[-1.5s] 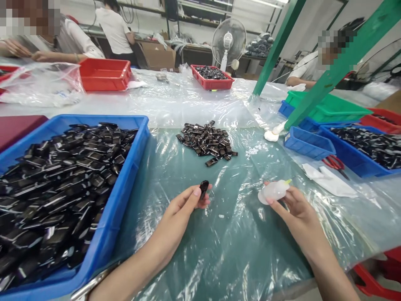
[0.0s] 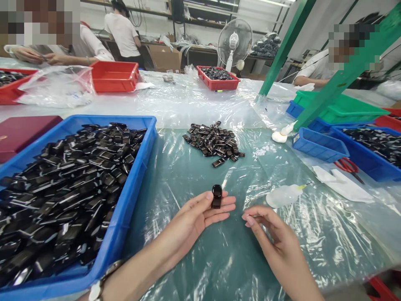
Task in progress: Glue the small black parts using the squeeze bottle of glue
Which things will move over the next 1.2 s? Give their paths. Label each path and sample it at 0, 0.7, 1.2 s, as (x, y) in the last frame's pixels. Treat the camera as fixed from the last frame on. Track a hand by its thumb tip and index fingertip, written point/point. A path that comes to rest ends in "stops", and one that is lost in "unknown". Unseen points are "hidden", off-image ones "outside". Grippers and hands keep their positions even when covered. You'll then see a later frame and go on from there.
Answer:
small glossy black part: (217, 196) (237, 221) (237, 222)
left hand: (215, 190)/(229, 194) (232, 226)/(243, 214) (231, 228)/(242, 216)
right hand: (251, 218)/(245, 218) (251, 218)/(250, 228) (251, 222)/(251, 229)

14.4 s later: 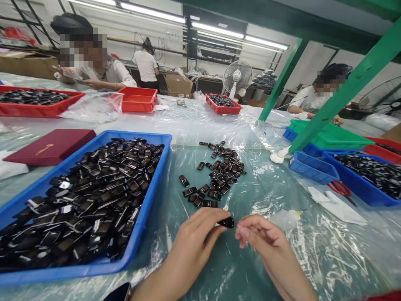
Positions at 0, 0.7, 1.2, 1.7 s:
small glossy black part: (226, 222) (235, 233) hidden hidden
left hand: (221, 226)/(232, 218) (225, 234)/(237, 227) (177, 210)/(188, 186) (189, 212)/(203, 204)

